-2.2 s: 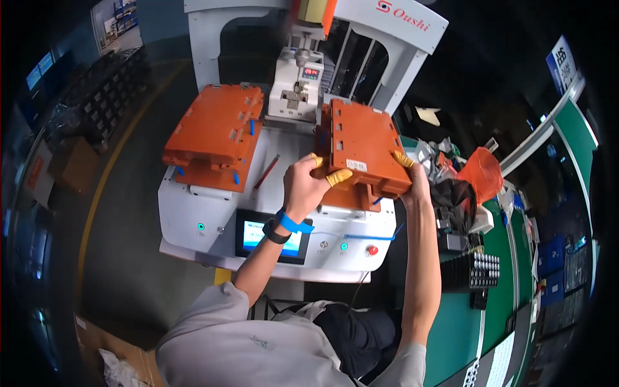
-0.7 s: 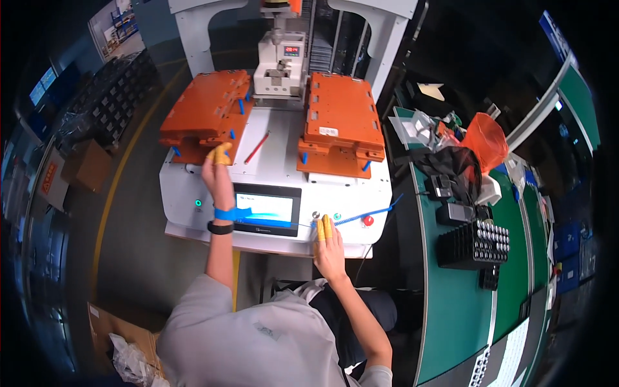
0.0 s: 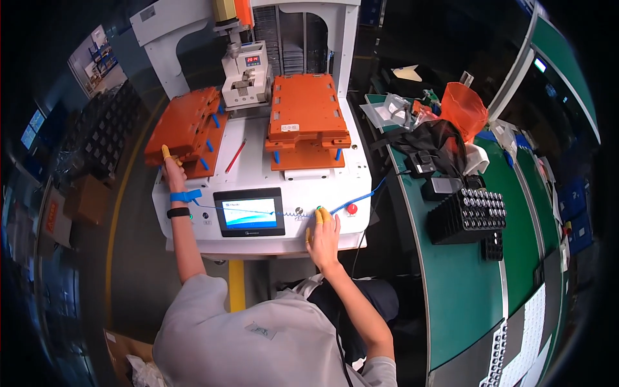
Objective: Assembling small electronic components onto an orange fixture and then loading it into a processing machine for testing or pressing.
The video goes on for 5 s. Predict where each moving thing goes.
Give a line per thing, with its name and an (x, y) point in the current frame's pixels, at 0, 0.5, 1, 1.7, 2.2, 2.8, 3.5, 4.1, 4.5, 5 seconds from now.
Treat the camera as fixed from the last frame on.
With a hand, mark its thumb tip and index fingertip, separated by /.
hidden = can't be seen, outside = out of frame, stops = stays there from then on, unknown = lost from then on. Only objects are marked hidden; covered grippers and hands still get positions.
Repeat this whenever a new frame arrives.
orange hinged fixture: (184, 126) (181, 125) (174, 130) (339, 194) (422, 314) (447, 320) (466, 304) (477, 305) (478, 304) (479, 298)
left hand: (164, 152)/(175, 155) (161, 138)/(169, 138) (161, 145)/(158, 133) (233, 201)/(257, 190) (371, 268)/(390, 273) (417, 303)/(426, 284) (425, 306)/(438, 289) stops
right hand: (309, 232)/(318, 213) (316, 221)/(322, 208) (326, 215)/(331, 197) (342, 270)/(348, 244) (401, 347)/(408, 341) (460, 342)/(453, 338) (437, 325)/(462, 312) (548, 291)/(551, 295) (519, 306)/(519, 310) (481, 323)/(475, 328)

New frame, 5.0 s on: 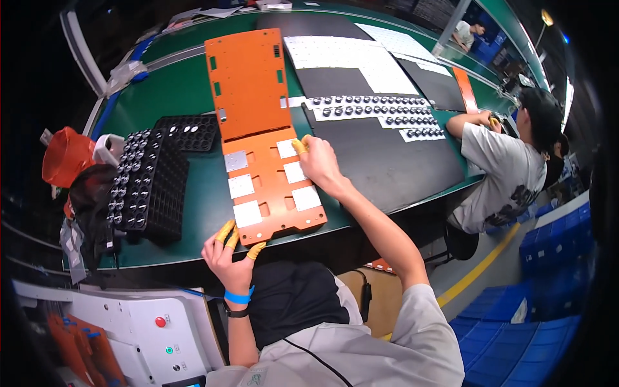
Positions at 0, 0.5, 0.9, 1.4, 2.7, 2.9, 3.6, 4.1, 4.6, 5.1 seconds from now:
white board with black lens: (287, 148) (289, 143) (370, 133) (358, 162) (358, 162) (358, 148) (369, 124) stops
white board with black lens: (295, 172) (295, 172) (337, 169) (379, 166) (380, 122) stops
white board with black lens: (306, 198) (306, 198) (306, 198) (306, 198) (306, 198) (306, 198) (306, 198) (306, 198) (311, 196) (365, 157)
left hand: (261, 244)/(236, 230) (261, 246)/(234, 233) (262, 245)/(237, 232) (263, 245)/(235, 231) (265, 247)/(234, 234) (265, 245)/(235, 232) (264, 246)/(236, 234) (263, 245)/(235, 233) (244, 220)/(236, 224) (239, 219)/(233, 221)
right hand: (297, 144)/(303, 150) (299, 139)/(306, 142) (369, 135)/(378, 138) (381, 169)/(389, 163) (359, 155)/(374, 153) (364, 151)/(372, 146) (373, 126)/(374, 117) (327, 163)/(342, 165) (314, 193)/(322, 197) (372, 168)/(373, 146)

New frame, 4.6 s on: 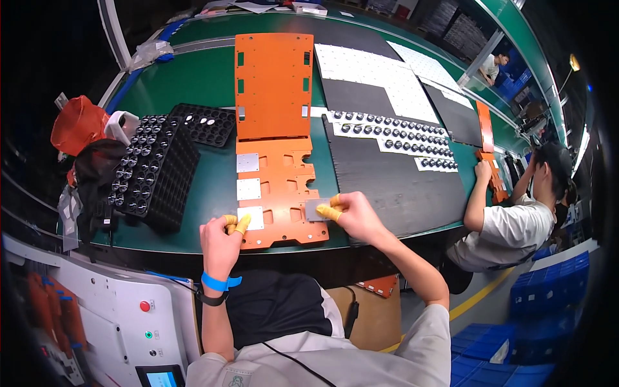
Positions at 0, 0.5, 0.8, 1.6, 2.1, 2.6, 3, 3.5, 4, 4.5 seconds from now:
white board with black lens: (317, 210) (377, 179) (375, 168) (377, 144) stops
white board with black lens: (251, 218) (249, 218) (249, 217) (250, 217) (249, 217) (266, 213) (294, 212) (368, 144) stops
left hand: (246, 221)/(237, 224) (241, 220)/(235, 221) (242, 219)/(234, 220) (243, 220)/(235, 221) (237, 220)/(232, 219) (251, 205)/(271, 208) (282, 208)/(290, 201) (224, 196)/(225, 190) (221, 197)/(219, 191) (244, 177)/(234, 178)
right hand: (321, 207)/(328, 212) (382, 190)/(386, 169) (380, 173)/(384, 162) (379, 143)/(383, 132) (327, 189)/(325, 175) (279, 225)/(281, 203) (304, 209)/(303, 191) (370, 146)/(374, 135) (369, 145)/(375, 137) (371, 141)/(378, 131)

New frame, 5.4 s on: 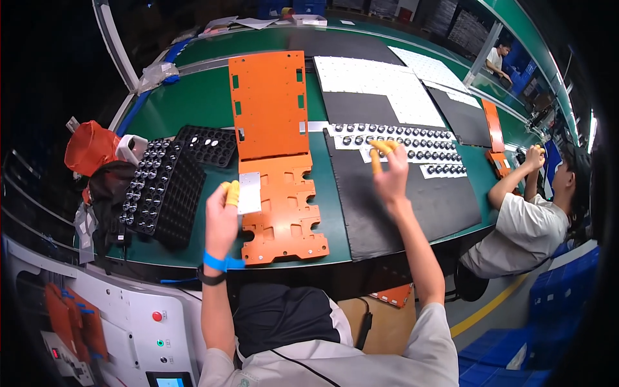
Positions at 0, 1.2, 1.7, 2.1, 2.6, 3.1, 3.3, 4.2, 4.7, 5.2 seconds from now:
white board with black lens: (249, 199) (361, 157) (359, 154) (352, 152) stops
white board with black lens: (250, 179) (250, 179) (250, 181) (245, 178) (291, 197) (348, 154) (351, 153) hidden hidden hidden
left hand: (239, 189)/(242, 194) (228, 187)/(226, 194) (240, 188)/(233, 194) (233, 184)/(235, 184) (278, 207)/(287, 211) (277, 212)/(275, 216) (276, 212)/(273, 217) (266, 211)/(265, 217) (265, 210)/(267, 224) (254, 198)/(269, 209)
right hand: (370, 154)/(371, 144) (364, 159)/(368, 148) (359, 156)/(366, 144) (367, 151)/(369, 142) (297, 206)/(299, 186) (354, 157)/(352, 147) (354, 159)/(352, 149) (336, 193)/(340, 178) (337, 193)/(341, 182) (340, 190)/(342, 183)

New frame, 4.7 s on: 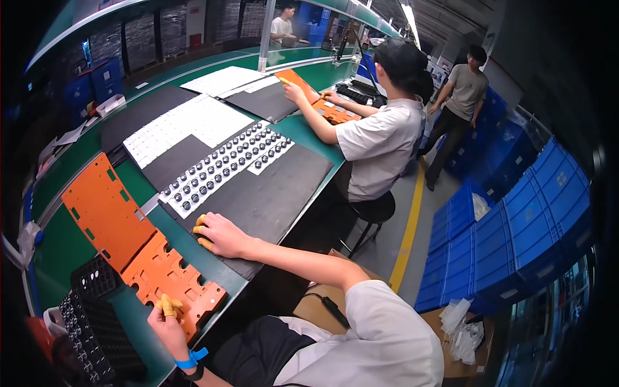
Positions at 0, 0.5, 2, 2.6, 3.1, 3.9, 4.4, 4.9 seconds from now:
stack of white circuit boards: hidden hidden hidden (208, 135) (205, 135) (199, 136) (201, 136) (171, 153)
left hand: (163, 297)/(174, 305) (149, 294)/(166, 294) (175, 329)/(156, 318) (178, 333)/(158, 327) unknown
right hand: (200, 241)/(196, 232) (200, 238)/(198, 231) (172, 190)/(168, 184) (200, 137)/(208, 129) (199, 141)/(208, 131) (199, 138)/(203, 136) (205, 133)/(206, 133) (180, 152)/(181, 148)

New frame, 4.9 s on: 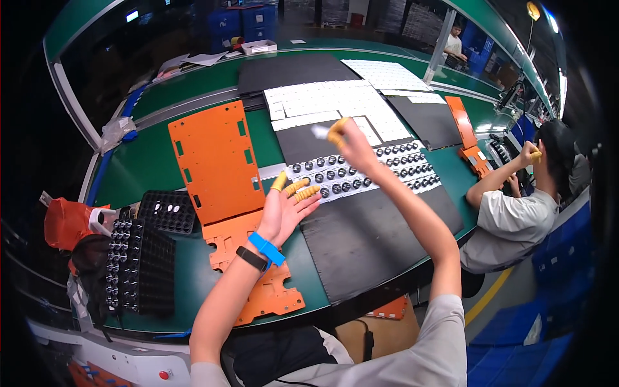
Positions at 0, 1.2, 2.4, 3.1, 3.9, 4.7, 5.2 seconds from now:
stack of white circuit boards: (321, 132) (296, 206) (306, 214) (306, 213) (307, 213) (300, 211) (309, 222)
left hand: (283, 174)/(309, 182) (290, 181)/(317, 187) (294, 185)/(317, 185) (297, 180)/(323, 188) (298, 185)/(318, 196) (285, 181)/(314, 186) (309, 188)/(315, 205)
right hand: (332, 136)/(334, 133) (352, 138)/(362, 131) (306, 180)/(302, 181) (369, 127)/(371, 129) (369, 122)/(374, 123) (301, 181)/(302, 172) (358, 119)/(365, 115)

